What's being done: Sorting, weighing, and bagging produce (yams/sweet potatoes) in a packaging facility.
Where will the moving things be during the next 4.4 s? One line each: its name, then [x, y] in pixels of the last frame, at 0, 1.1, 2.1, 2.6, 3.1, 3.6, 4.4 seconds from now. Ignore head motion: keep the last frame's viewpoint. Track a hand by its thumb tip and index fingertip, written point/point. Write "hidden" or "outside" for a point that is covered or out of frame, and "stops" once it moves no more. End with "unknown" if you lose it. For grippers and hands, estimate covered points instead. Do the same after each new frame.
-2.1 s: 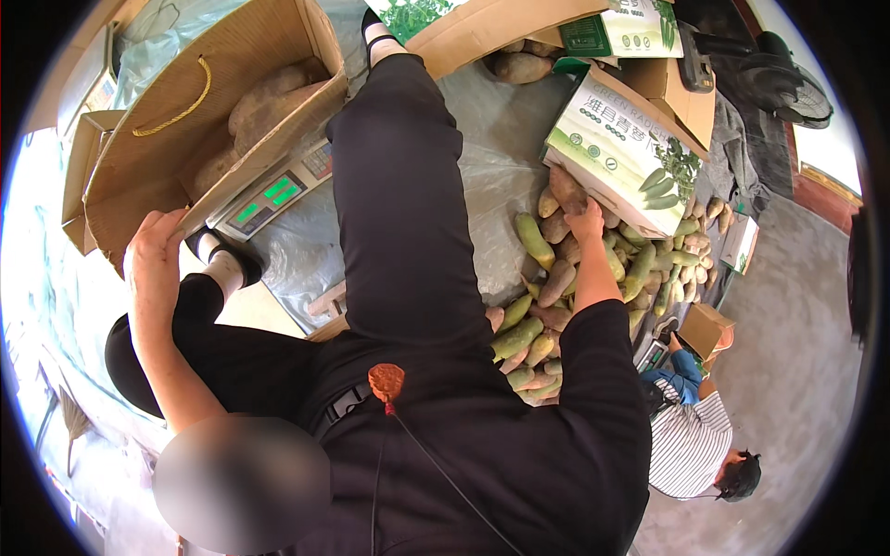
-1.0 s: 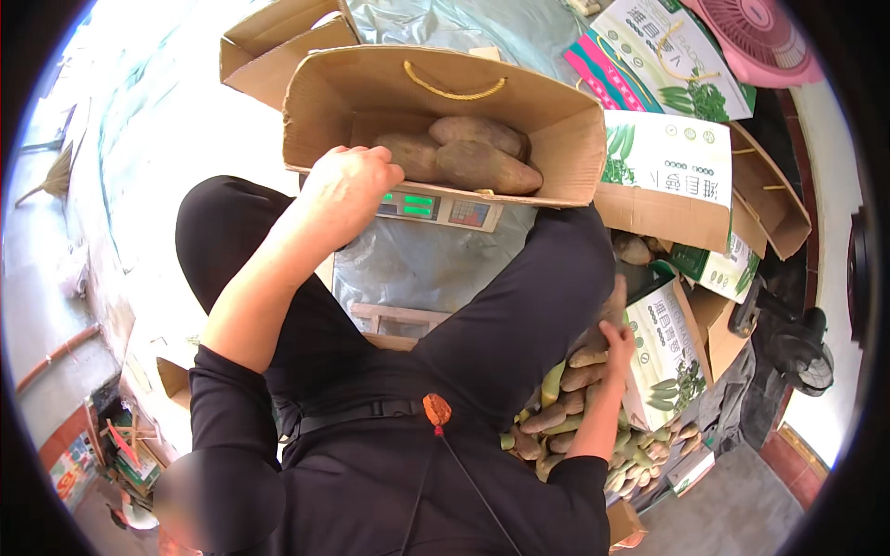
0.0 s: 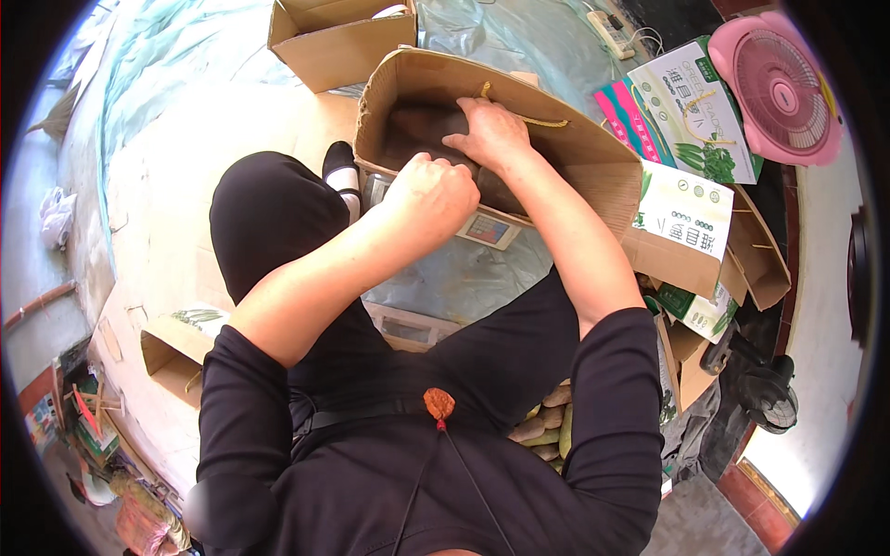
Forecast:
cardboard box with yellow rope handles: [501, 142] [504, 169] [503, 150] [503, 147] [496, 141] [499, 146] [503, 153]
green radish: [536, 394] [536, 394] [578, 368] [604, 351] [672, 220] [457, 172] [457, 172]
left hand: [443, 203]/[447, 203] [444, 197]/[460, 164] [411, 185]/[424, 167] [409, 180]/[415, 171] [411, 184]/[416, 173] [415, 182]/[419, 173] [408, 173]/[418, 159]
right hand: [451, 139]/[464, 110] [542, 384]/[546, 384] [532, 388]/[540, 379] [609, 364]/[627, 358] [714, 279]/[737, 260] [556, 190]/[562, 169] [520, 388]/[523, 388]

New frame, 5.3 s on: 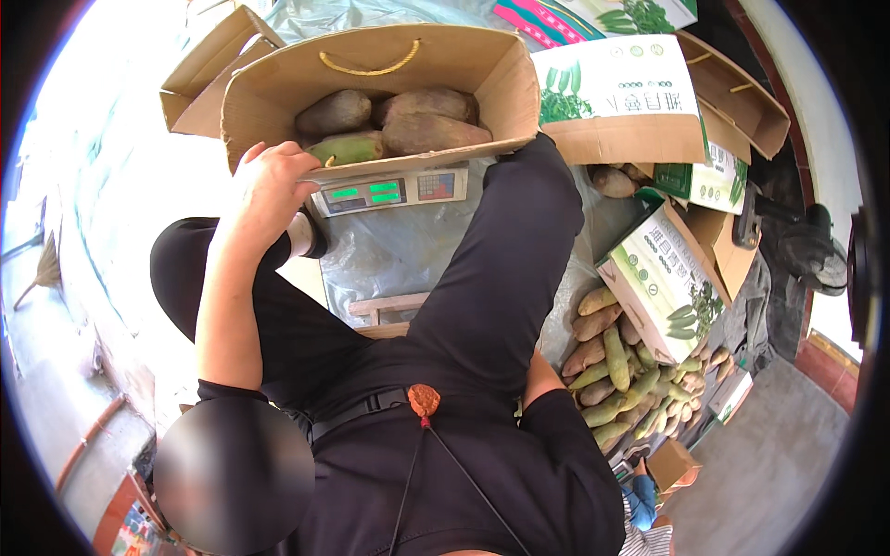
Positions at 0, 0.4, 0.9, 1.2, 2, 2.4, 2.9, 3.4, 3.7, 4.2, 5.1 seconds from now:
cardboard box with yellow rope handles: [381, 100] [372, 102] [376, 101] [371, 102] [382, 107] [390, 98] [388, 95] [372, 101] [385, 126] [378, 119] [354, 103]
long reddish sweet potato: [571, 280] [603, 246] [532, 66] [420, 88] stops
long green radish: [606, 409] [606, 409] [606, 409] [606, 409] [606, 409] [606, 409] [606, 409] [606, 409] [606, 409] [643, 400] [415, 99]
left hand: [309, 187]/[313, 169] [306, 189]/[313, 170] [315, 187]/[320, 168] [311, 185]/[314, 166] [296, 173]/[307, 148] [297, 167]/[306, 145] [310, 155]/[315, 137] [301, 162]/[303, 146] [322, 160]/[317, 145] [324, 152]/[316, 136] [289, 134]/[279, 123]
right hand: [514, 309]/[526, 299] [594, 252]/[625, 240] [583, 90]/[621, 61] [587, 166]/[600, 152] [491, 310]/[491, 308] [492, 331]/[497, 330] [568, 394]/[570, 395] [597, 426]/[596, 430] [600, 429]/[592, 431] [637, 411]/[631, 403] [468, 73]/[461, 84]

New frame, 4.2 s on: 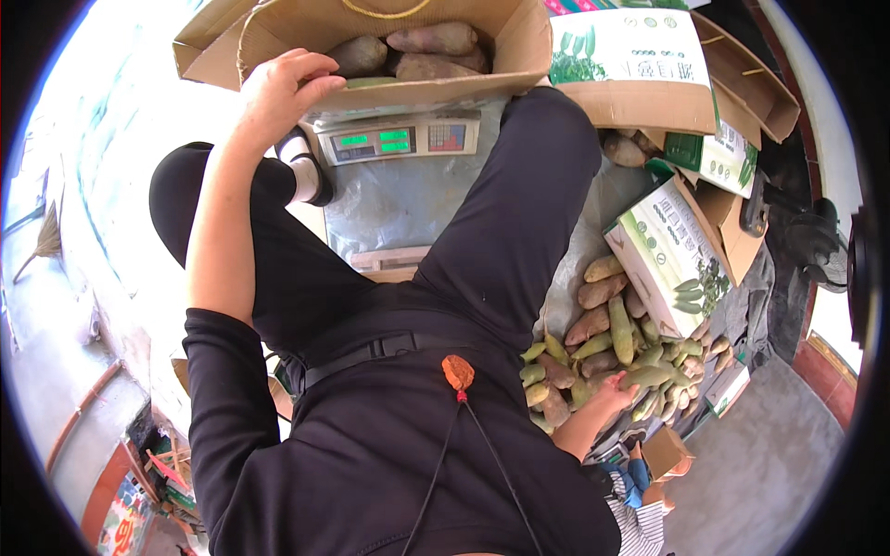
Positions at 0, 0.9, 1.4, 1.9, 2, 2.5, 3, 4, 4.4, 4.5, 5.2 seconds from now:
cardboard box with yellow rope handles: [396, 53] [376, 32] [364, 36] [385, 42] [387, 42] [393, 41] [387, 42] [411, 31] [328, 38] [292, 50] [208, 293]
long green radish: [647, 375] [432, 47] [388, 60] stops
left hand: [340, 80]/[333, 68] [307, 57]/[298, 51] [311, 57]/[304, 46] [301, 47]/[291, 35] [299, 44]/[289, 30] [305, 39]/[293, 20] [237, 17]/outside [269, 68]/[272, 67] [226, 97]/[232, 94] [206, 118]/[211, 116] [171, 318]/[166, 320]
right hand: [639, 387]/[633, 378] [488, 12]/[479, 25] [469, 13]/[480, 20] outside outside [541, 10]/[563, 4] [533, 34]/[554, 38] [550, 35]/[571, 39] outside outside [255, 265]/[272, 257]

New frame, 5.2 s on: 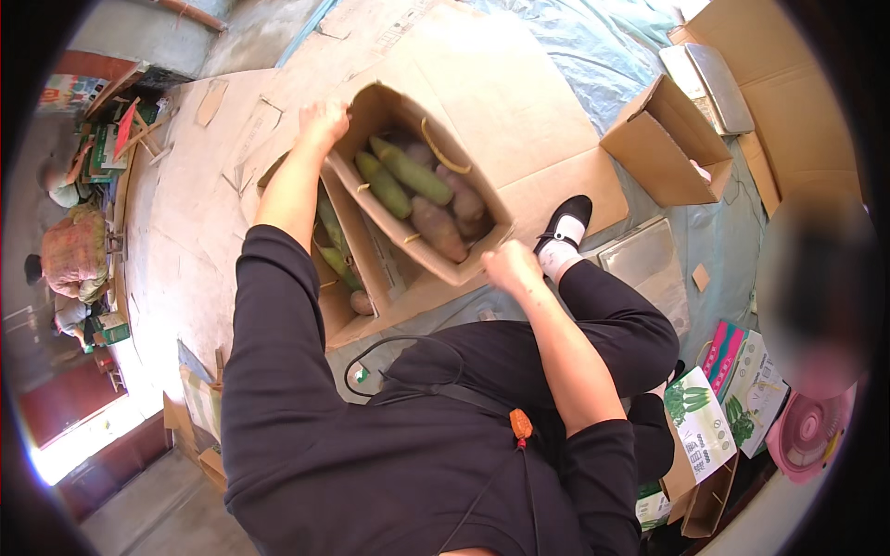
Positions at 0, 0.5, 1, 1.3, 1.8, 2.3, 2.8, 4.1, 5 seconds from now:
cardboard box with yellow rope handles: [417, 183] [401, 203] stops
cardboard box with yellow rope handles: [608, 531] [608, 531] [608, 531] [608, 531] [608, 531] [581, 525] [575, 515] [575, 485] [580, 486]
left hand: [348, 119]/[341, 111] [431, 248]/[429, 222] [403, 281]/[404, 279] [371, 283]/[373, 275] [515, 251]/[532, 244] [679, 352]/[686, 355] [702, 395]/[707, 401] [675, 325]/[679, 327] [677, 349]/[682, 351]
right hand: [490, 258]/[498, 268] [610, 258]/[604, 249] [699, 378]/[697, 368] [685, 388]/[684, 379] [674, 467]/[676, 461] [552, 535]/[551, 544] [534, 530]/[528, 543] [545, 522]/[540, 527] [537, 497]/[536, 494]

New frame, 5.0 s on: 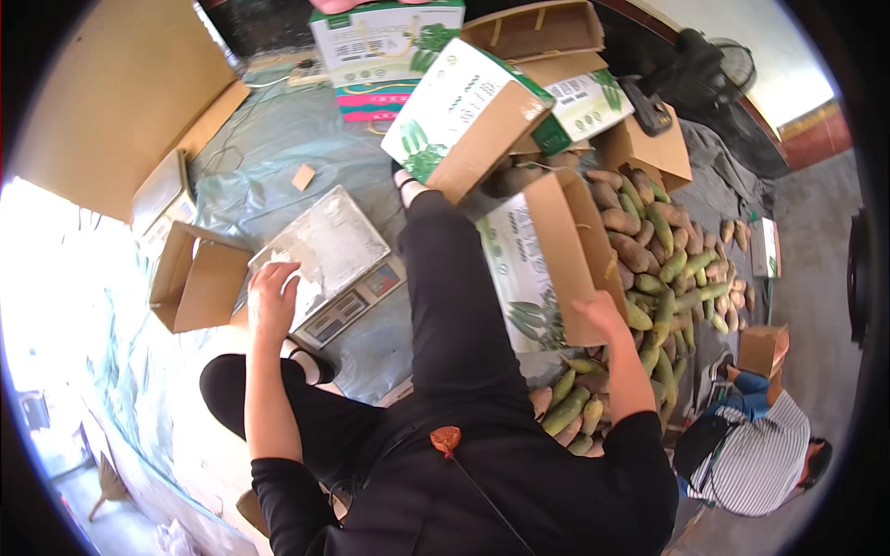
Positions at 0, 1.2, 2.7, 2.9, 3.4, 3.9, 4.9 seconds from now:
cardboard box with yellow rope handles: [549, 261] [269, 228] [296, 252] [296, 249] [297, 249] [297, 252] [296, 245]
green radish: hidden hidden hidden hidden hidden [504, 392] [537, 361]
left hand: [297, 277]/[299, 264] [256, 290]/[250, 274] [287, 297]/[281, 280] [280, 296]/[274, 278] [275, 287]/[268, 276] [270, 284]/[263, 274] [280, 298]/[273, 288]
right hand: [578, 306]/[579, 301] [346, 229]/[341, 222] [331, 216]/[321, 205] [427, 192]/[417, 178] [550, 361]/[550, 359] [541, 400]/[548, 394] [528, 366]/[537, 354]

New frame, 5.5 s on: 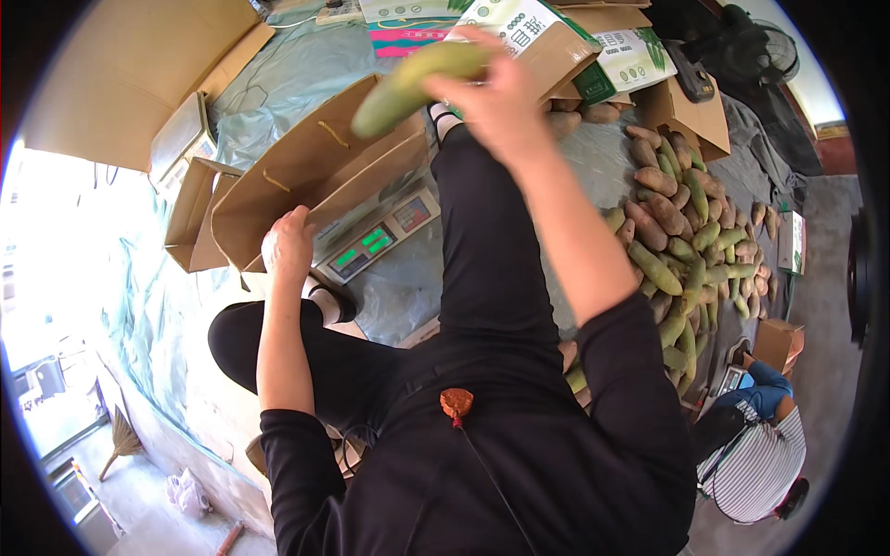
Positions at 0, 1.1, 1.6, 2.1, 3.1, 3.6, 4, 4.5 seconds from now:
green radish: [417, 83] hidden hidden hidden [353, 189] hidden hidden hidden
brown sweet potato: [623, 347] [623, 347] [617, 345] [621, 334] [477, 89] hidden hidden hidden
left hand: [315, 225]/[309, 216] [304, 213]/[300, 200] [291, 213]/[282, 201] [301, 219]/[295, 207] [321, 231]/[318, 225] [310, 229]/[308, 212] [303, 225]/[301, 211] [293, 219]/[284, 204]
right hand: [440, 85]/[458, 46] [601, 261]/[603, 257] [622, 350]/[635, 356] [610, 331]/[628, 337] [514, 96]/[520, 62] [370, 146]/[368, 138] [552, 151]/[548, 142] [617, 361]/[620, 360]

